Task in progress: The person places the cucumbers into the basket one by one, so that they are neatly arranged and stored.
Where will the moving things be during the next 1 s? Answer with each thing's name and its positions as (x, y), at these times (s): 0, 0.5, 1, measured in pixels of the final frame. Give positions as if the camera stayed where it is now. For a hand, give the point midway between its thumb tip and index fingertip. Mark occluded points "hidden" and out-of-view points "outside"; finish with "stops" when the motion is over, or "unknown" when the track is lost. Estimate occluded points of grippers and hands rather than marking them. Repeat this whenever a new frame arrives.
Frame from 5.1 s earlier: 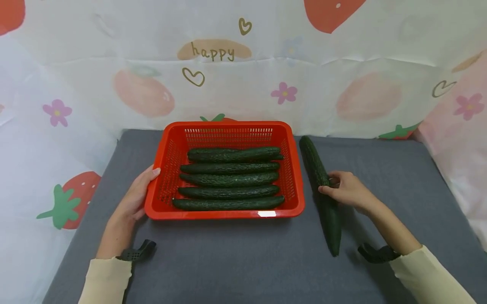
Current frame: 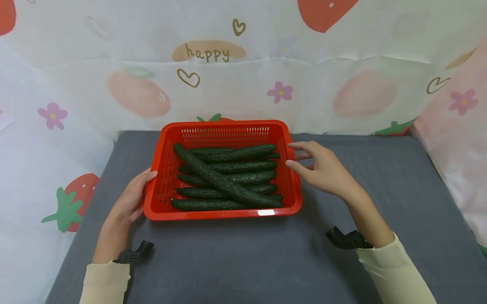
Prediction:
right hand: (283, 156) (293, 159) (306, 161)

